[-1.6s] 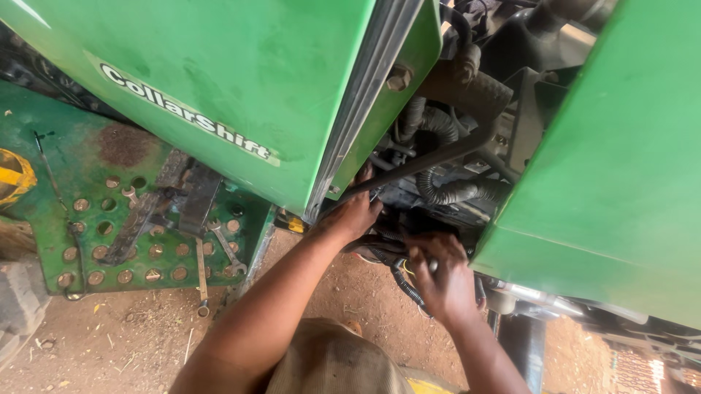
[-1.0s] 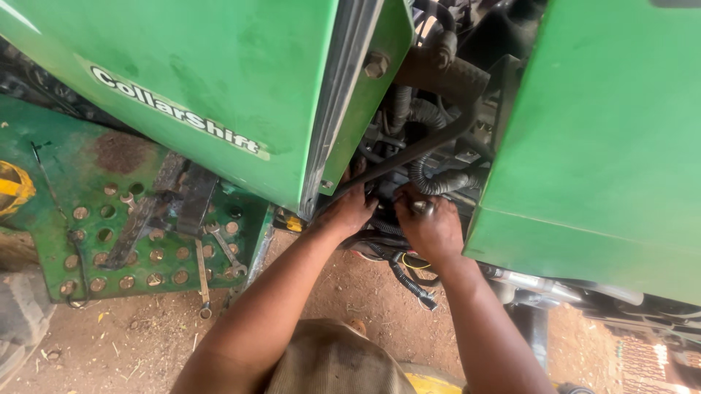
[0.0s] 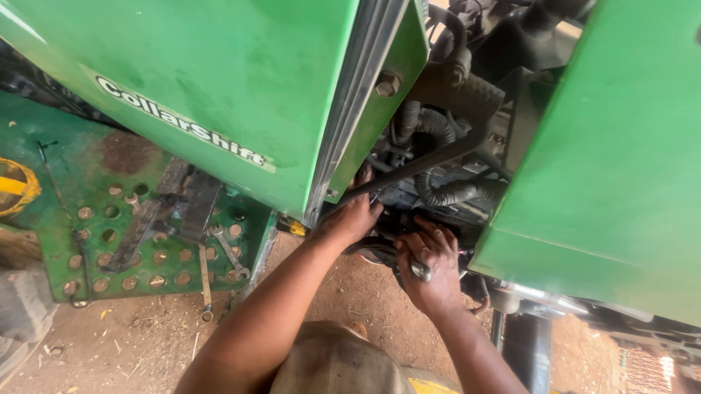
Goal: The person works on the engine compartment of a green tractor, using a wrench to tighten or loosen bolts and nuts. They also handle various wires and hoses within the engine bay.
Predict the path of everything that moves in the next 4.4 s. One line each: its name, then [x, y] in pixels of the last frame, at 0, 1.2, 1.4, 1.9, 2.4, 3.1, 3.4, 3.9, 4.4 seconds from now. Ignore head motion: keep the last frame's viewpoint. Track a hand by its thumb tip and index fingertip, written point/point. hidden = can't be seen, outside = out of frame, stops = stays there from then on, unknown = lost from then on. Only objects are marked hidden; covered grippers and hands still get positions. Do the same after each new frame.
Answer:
long silver ring wrench: [414, 259] [408, 233] [417, 255] [409, 260] [410, 263] [410, 261] [411, 267] [428, 236] [422, 253]
right hand: [406, 242]/[404, 244] [403, 226]/[404, 224] [409, 234]/[405, 233] [400, 244]/[401, 244] [403, 246]/[402, 245] [403, 239]/[400, 242] [403, 248]/[403, 247] [415, 225]/[408, 228] [411, 236]/[409, 233]

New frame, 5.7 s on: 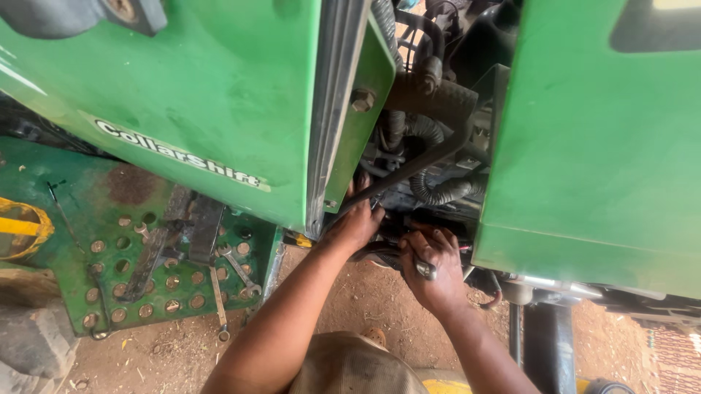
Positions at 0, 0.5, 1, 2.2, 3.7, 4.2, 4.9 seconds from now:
long silver ring wrench: [418, 262] [401, 207] [418, 266] [410, 252] [421, 259] [400, 219] [437, 275]
right hand: [408, 245]/[408, 245] [391, 208]/[400, 211] [413, 247]/[410, 247] [403, 238]/[404, 239] [409, 250]/[415, 242] [393, 215]/[406, 208] [430, 256]/[434, 255]

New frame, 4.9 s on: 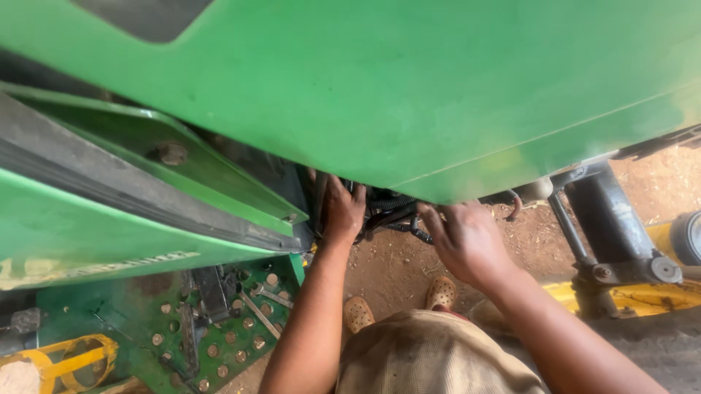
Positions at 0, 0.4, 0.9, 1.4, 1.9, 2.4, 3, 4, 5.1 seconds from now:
long silver ring wrench: [440, 219] [374, 244] [485, 327] [477, 290] [433, 209] [415, 204] [416, 185] [417, 179] [397, 166]
right hand: [425, 206]/[429, 201] [385, 274]/[367, 257] [497, 341]/[493, 331] [513, 320]/[504, 299] [437, 207]/[431, 196] [417, 208]/[415, 202] [423, 188]/[419, 182] [415, 156]/[413, 154] [394, 169]/[395, 168]

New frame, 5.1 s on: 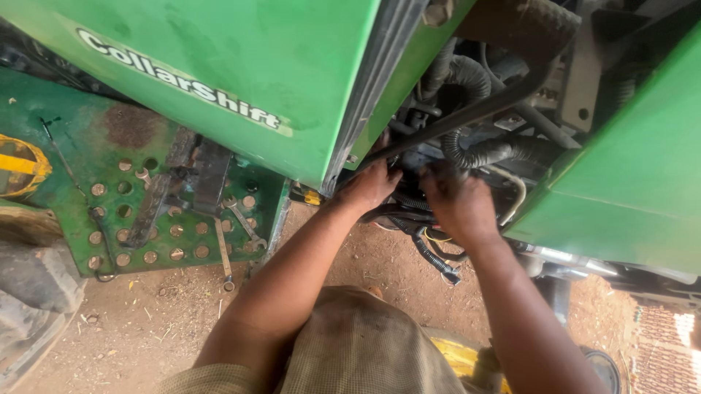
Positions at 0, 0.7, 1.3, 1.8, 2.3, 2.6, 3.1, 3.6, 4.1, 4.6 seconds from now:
long silver ring wrench: [436, 177] [437, 209] [444, 334] [415, 316] [442, 247] [449, 230] [445, 214] [430, 224] [434, 225] [440, 222]
left hand: [403, 172]/[380, 123] [399, 167]/[384, 119] [395, 173]/[378, 127] [388, 173]/[375, 130] [384, 169]/[366, 122] [388, 175]/[374, 130] stops
right hand: [434, 178]/[432, 178] [418, 202]/[415, 200] [457, 340]/[436, 324] [412, 344]/[412, 326] [430, 233]/[433, 224] [440, 224]/[449, 206] [445, 205]/[435, 206] [433, 228]/[419, 229] [442, 222]/[426, 225] [435, 219]/[440, 217]

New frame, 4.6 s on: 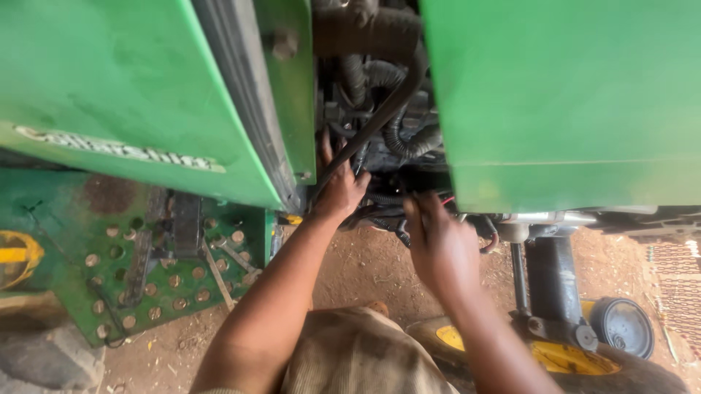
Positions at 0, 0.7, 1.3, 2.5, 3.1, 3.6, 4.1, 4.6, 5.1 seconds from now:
long silver ring wrench: [417, 208] [461, 335] [443, 330] [410, 201] [401, 202] [417, 193] [418, 179] [417, 197] [391, 227]
right hand: [412, 207]/[417, 203] [550, 269]/[515, 287] [426, 333]/[423, 322] [419, 203]/[420, 203] [405, 209]/[405, 207] [411, 210]/[413, 193] [407, 177]/[401, 168] [403, 190]/[402, 184] [383, 214]/[383, 215]

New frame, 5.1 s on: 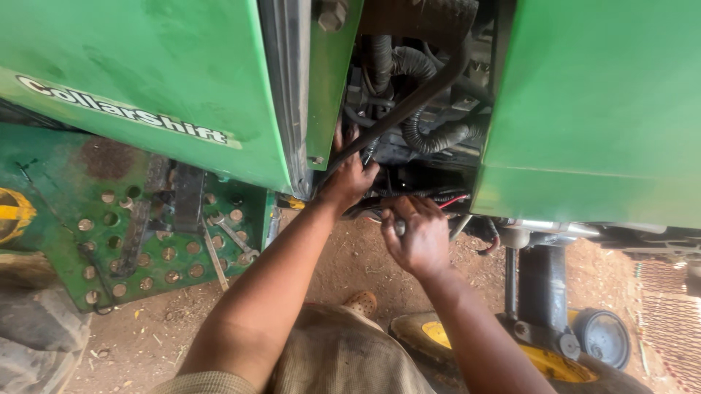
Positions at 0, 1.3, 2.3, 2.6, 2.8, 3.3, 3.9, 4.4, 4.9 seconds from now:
long silver ring wrench: [396, 221] [403, 190] [400, 206] [411, 169] [405, 176] [400, 206] [413, 149] [403, 204] [409, 176]
right hand: [390, 208]/[389, 208] [398, 173]/[399, 189] [406, 211]/[406, 218] [408, 154]/[407, 176] [403, 166]/[406, 175] [404, 211]/[407, 216] [404, 148]/[406, 160] [408, 210]/[410, 214] [395, 170]/[397, 176]

